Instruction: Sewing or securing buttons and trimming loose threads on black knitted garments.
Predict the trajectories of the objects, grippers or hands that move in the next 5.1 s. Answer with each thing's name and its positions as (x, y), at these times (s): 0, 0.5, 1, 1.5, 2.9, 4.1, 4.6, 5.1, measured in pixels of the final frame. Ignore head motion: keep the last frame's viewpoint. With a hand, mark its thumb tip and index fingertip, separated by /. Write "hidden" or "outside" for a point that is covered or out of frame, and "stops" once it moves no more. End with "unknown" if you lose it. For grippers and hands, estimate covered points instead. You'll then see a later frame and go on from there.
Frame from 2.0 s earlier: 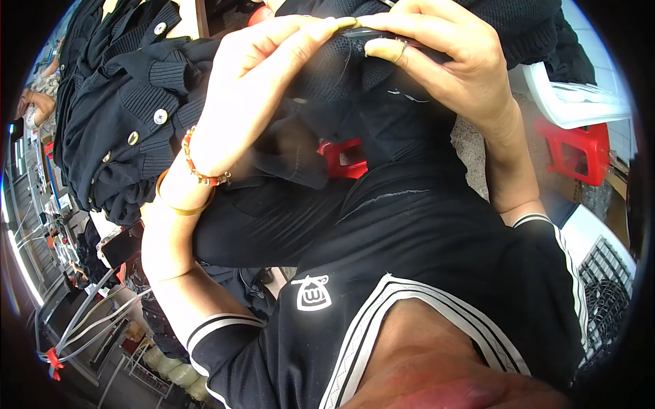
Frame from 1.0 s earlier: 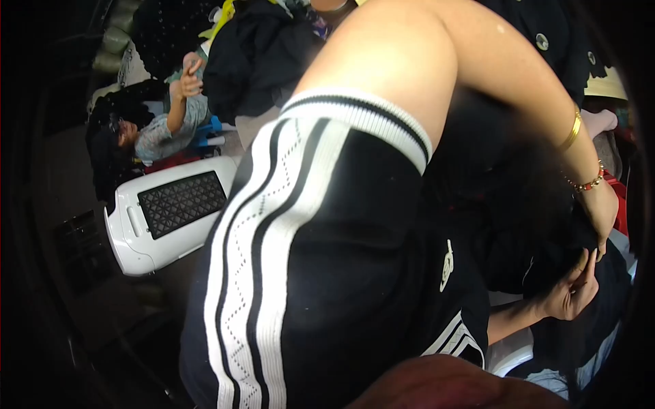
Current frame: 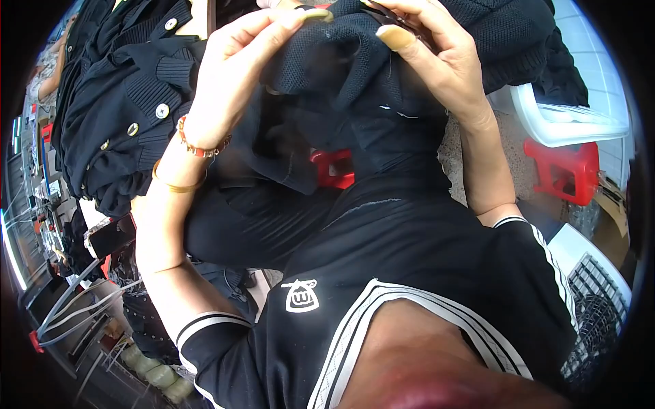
black knitted cardigan with buttons: (374, 61) (367, 61) (365, 60) (371, 65) (374, 65) (352, 73) (382, 53) (375, 57)
small dark thread snips: (397, 20) (365, 31) (382, 28) (393, 25) (381, 32) (426, 2) outside (445, 4)
left hand: (281, 26)/(300, 16) (279, 28)/(299, 18) (289, 28)/(309, 18) (308, 32)/(326, 20) (305, 30)/(325, 20) (327, 39)/(348, 26) (310, 61)/(323, 0) (300, 36)/(325, 21)
right hand: (402, 55)/(399, 16) (361, 41)/(350, 9) (365, 52)/(362, 18) (353, 34)/(362, 29) (371, 49)/(364, 22) (401, 18)/(395, 3) outside/(434, 7) (416, 7)/outside

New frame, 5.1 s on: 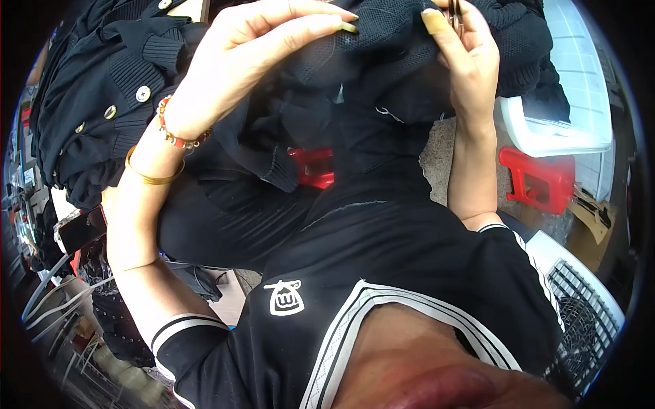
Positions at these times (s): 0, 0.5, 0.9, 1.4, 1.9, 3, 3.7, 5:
black knitted cardigan with buttons: (379, 56) (371, 58) (374, 59) (375, 57) (370, 59) (382, 64) (383, 71) (392, 78)
small dark thread snips: (454, 15) (391, 44) (383, 40) (382, 35) (376, 33) (400, 25) (417, 28) (399, 41)
left hand: (308, 25)/(333, 15) (297, 16)/(323, 15) (301, 15)/(325, 15) (309, 19)/(326, 19) (309, 18)/(327, 21) (323, 29)/outside (335, 31)/(347, 1) (316, 29)/(323, 6)
right hand: (426, 14)/(430, 3) (384, 64)/(381, 22) (378, 55)/(379, 21) (374, 54)/(378, 22) (371, 47)/(372, 21) (363, 19)/(365, 11) (368, 28)/(369, 28) (377, 46)/(382, 18)

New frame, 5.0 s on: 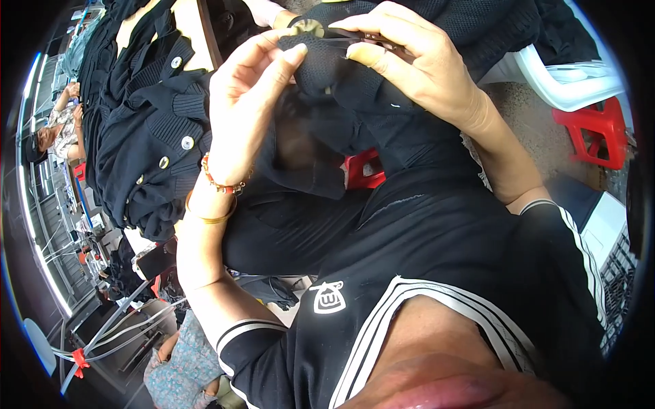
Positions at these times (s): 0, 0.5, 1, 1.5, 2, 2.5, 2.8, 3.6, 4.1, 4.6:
black knitted cardigan with buttons: (379, 77) (368, 79) (371, 78) (362, 80) (358, 60) (353, 77) (358, 76) (353, 88) (356, 88) (359, 88)
small dark thread snips: (368, 39) (350, 41) (356, 39) (373, 32) (384, 17) (397, 2) (402, 8) (337, 54) (341, 53) (335, 54)
left hand: (292, 61)/(291, 36) (298, 66)/(298, 37) (306, 67)/(307, 37) (291, 50)/(286, 18) (296, 74)/(307, 48) (271, 95)/(280, 36) (264, 68)/(284, 44) (268, 58)/(294, 43) (261, 59)/(277, 31) (273, 65)/(285, 34)
right hand: (351, 52)/(341, 25) (345, 56)/(337, 27) (350, 51)/(342, 35) (325, 45)/(326, 38) outside (398, 8)/(400, 20) (372, 17)/(380, 23) (343, 70)/(325, 26) (349, 75)/(327, 28) (342, 70)/(318, 28)

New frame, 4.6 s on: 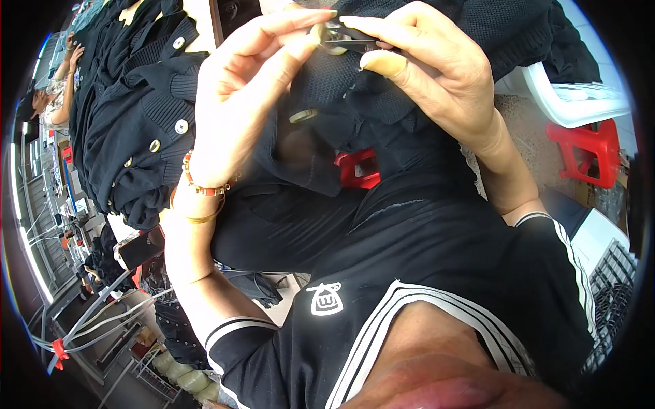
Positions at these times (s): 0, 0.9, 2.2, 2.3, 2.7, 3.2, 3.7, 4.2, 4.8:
black knitted cardigan with buttons: (384, 82) (381, 79) (391, 90) (374, 94) (369, 97) (383, 83) (383, 82) (379, 84) (387, 81)
small dark thread snips: (366, 43) (391, 28) hidden hidden hidden hidden (395, 57) (378, 65) (384, 37)
left hand: (295, 45)/(310, 16) (292, 42)/(303, 11) (314, 73)/(309, 24) (310, 58)/(306, 20) (289, 30)/(283, 0) (308, 58)/(294, 13) (289, 83)/outside (318, 85)/outside (328, 52)/(327, 20)
right hand: (371, 60)/(354, 13) (369, 39)/(359, 8) outside/(338, 8) (319, 13)/(322, 19) (317, 34)/(327, 30) outside/(345, 15) (349, 57)/(349, 5) (344, 73)/(332, 27) (354, 42)/(347, 23)

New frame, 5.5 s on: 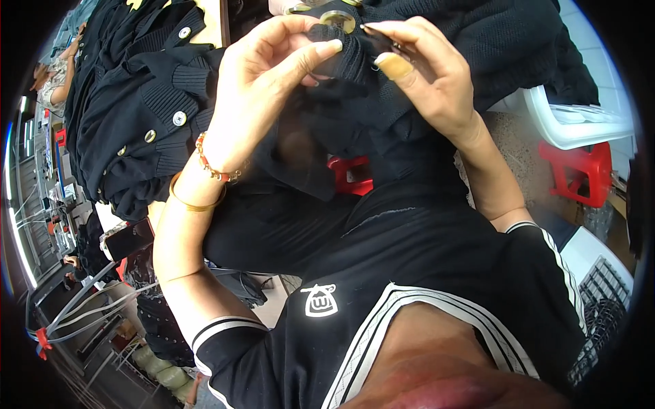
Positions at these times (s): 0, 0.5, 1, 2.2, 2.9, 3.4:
small dark thread snips: (391, 44) (386, 42) (384, 39) (376, 45) (376, 49) (382, 50)
left hand: (326, 50)/(328, 29) (328, 48)/(329, 29) (329, 53)/(334, 29) (331, 60)/(333, 32) (307, 46)/(320, 20) (308, 69)/(312, 33)
right hand: (379, 61)/(372, 35) (377, 63)/(374, 31) (379, 54)/(380, 25) (370, 62)/(367, 33) (364, 70)/(360, 42) (366, 66)/(357, 40)

